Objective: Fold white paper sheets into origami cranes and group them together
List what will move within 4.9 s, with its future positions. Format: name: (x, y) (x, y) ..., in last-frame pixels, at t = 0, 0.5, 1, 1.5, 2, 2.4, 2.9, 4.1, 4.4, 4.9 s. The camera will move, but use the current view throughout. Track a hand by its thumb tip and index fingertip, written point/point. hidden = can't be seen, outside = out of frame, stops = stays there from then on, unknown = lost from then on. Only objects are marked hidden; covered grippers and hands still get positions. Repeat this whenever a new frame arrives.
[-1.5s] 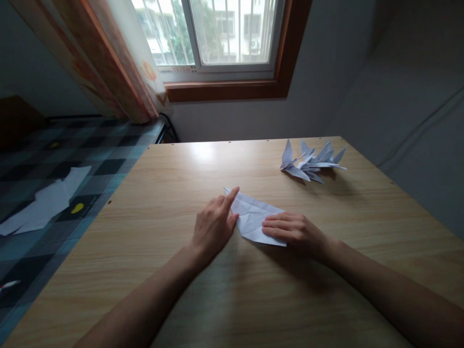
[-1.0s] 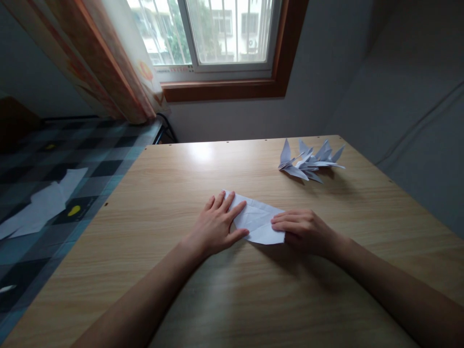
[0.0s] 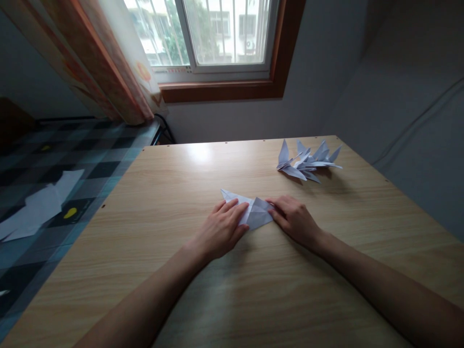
white origami paper sheet: (249, 211) (249, 212) (250, 212) (248, 213) (242, 195) (248, 207) (248, 208) (253, 208) (261, 214) (255, 220)
left hand: (247, 226)/(251, 207) (250, 231)/(255, 213) (251, 235)/(254, 214) (254, 243)/(254, 217) (234, 198)/(235, 201) (243, 202)/(244, 203) (228, 193)/(228, 204) (266, 238)/(240, 188) (274, 255)/(251, 192) (240, 217)/(245, 195)
right hand: (271, 210)/(265, 204) (272, 224)/(261, 218) (291, 221)/(284, 224) (278, 222)/(269, 221) (279, 211)/(289, 182) (252, 207)/(251, 209) (251, 208)/(255, 218) (252, 213)/(254, 203) (254, 206)/(269, 184) (262, 204)/(257, 197)

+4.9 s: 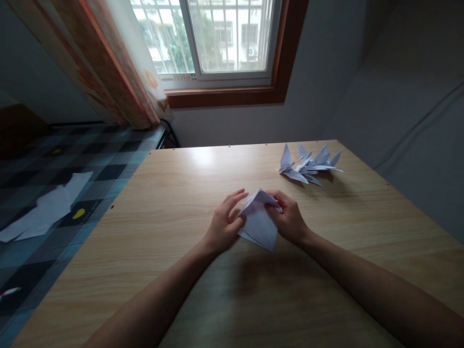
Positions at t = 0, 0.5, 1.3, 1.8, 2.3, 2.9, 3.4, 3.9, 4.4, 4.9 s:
white origami paper sheet: (259, 220) (255, 217) (253, 218) (254, 214) stops
left hand: (244, 218)/(250, 196) (233, 221)/(251, 215) (243, 228)/(246, 220) (248, 231)/(244, 217) (246, 225)/(246, 205) (250, 236)/(246, 204) (250, 233)/(245, 211) (244, 218)/(238, 224) (246, 219)/(249, 217) (252, 229)/(250, 223)
right hand: (266, 205)/(260, 199) (275, 214)/(261, 214) (249, 243)/(245, 200) (267, 246)/(264, 212) (268, 226)/(263, 222) (257, 222)/(253, 198) (265, 227)/(264, 223) (264, 219)/(269, 225) (262, 225)/(253, 222) (280, 234)/(275, 235)

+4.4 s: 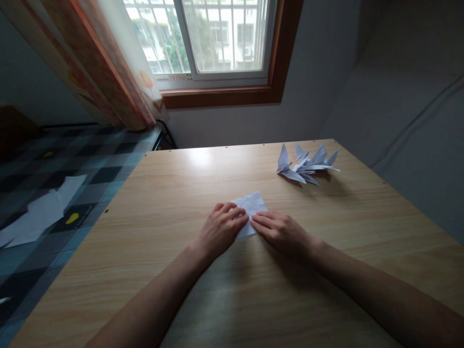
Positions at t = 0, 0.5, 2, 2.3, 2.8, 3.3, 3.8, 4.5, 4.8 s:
left hand: (244, 221)/(247, 219) (250, 231)/(248, 225) (244, 237)/(252, 219) (244, 237)/(252, 219) (252, 251)/(252, 219) (249, 242)/(252, 219) (248, 239)/(253, 218) stops
right hand: (260, 227)/(250, 224) (278, 235)/(273, 237) (280, 221)/(262, 217) (279, 221)/(263, 219) (280, 223)/(263, 218) (278, 224)/(261, 214) (270, 222)/(259, 223) (260, 217)/(258, 214) (262, 229)/(253, 223)

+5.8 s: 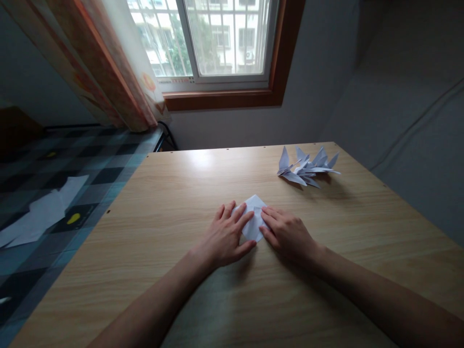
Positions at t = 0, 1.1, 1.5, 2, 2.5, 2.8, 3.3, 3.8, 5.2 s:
left hand: (254, 243)/(253, 215) (256, 242)/(251, 214) (256, 247)/(248, 200) (256, 252)/(248, 211) (257, 243)/(246, 223) (256, 241)/(243, 227) (252, 237)/(249, 211) (254, 238)/(249, 210) (241, 232)/(248, 210)
right hand: (262, 226)/(259, 216) (267, 218)/(261, 200) (271, 222)/(256, 217) (269, 246)/(272, 233) (265, 250)/(271, 229) (268, 248)/(261, 229) (275, 244)/(265, 235) (273, 237)/(275, 244) (267, 240)/(265, 224)

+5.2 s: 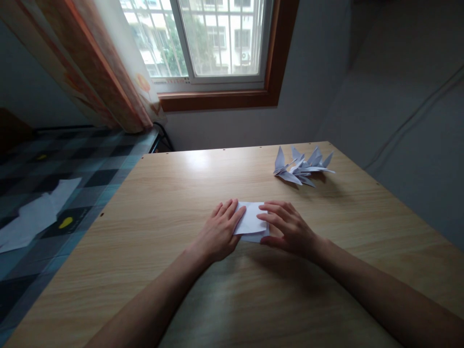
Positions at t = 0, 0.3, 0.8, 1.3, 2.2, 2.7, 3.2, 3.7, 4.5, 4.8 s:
left hand: (237, 232)/(244, 209) (237, 231)/(243, 209) (239, 229)/(242, 204) (248, 234)/(242, 200) (252, 247)/(241, 197) (252, 246)/(238, 196) (244, 235)/(247, 228) (241, 231)/(244, 228) (243, 221)/(241, 191) (245, 224)/(243, 200)
right hand: (262, 239)/(260, 223) (268, 222)/(262, 225) (254, 237)/(249, 233) (245, 243)/(240, 227) (246, 246)/(240, 233) (248, 245)/(241, 229) (255, 243)/(246, 232) (257, 236)/(258, 234) (264, 231)/(253, 224) (265, 233)/(249, 224)

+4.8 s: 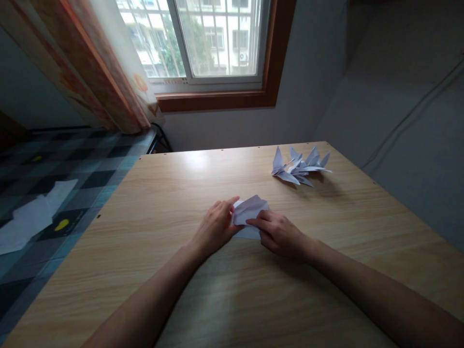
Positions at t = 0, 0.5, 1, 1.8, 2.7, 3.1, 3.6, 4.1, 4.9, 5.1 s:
left hand: (242, 225)/(240, 200) (244, 244)/(243, 206) (243, 229)/(240, 216) (233, 210)/(230, 220) (243, 225)/(240, 223) (247, 231)/(240, 235) (240, 229)/(240, 231) (243, 234)/(244, 232) (235, 227)/(248, 217) (243, 228)/(247, 217)
right hand: (261, 233)/(246, 225) (262, 238)/(243, 220) (264, 239)/(246, 224) (251, 245)/(246, 239) (263, 225)/(259, 226) (263, 221)/(259, 221) (264, 206)/(260, 217) (258, 203)/(256, 190) (260, 216)/(251, 212) (258, 216)/(252, 211)

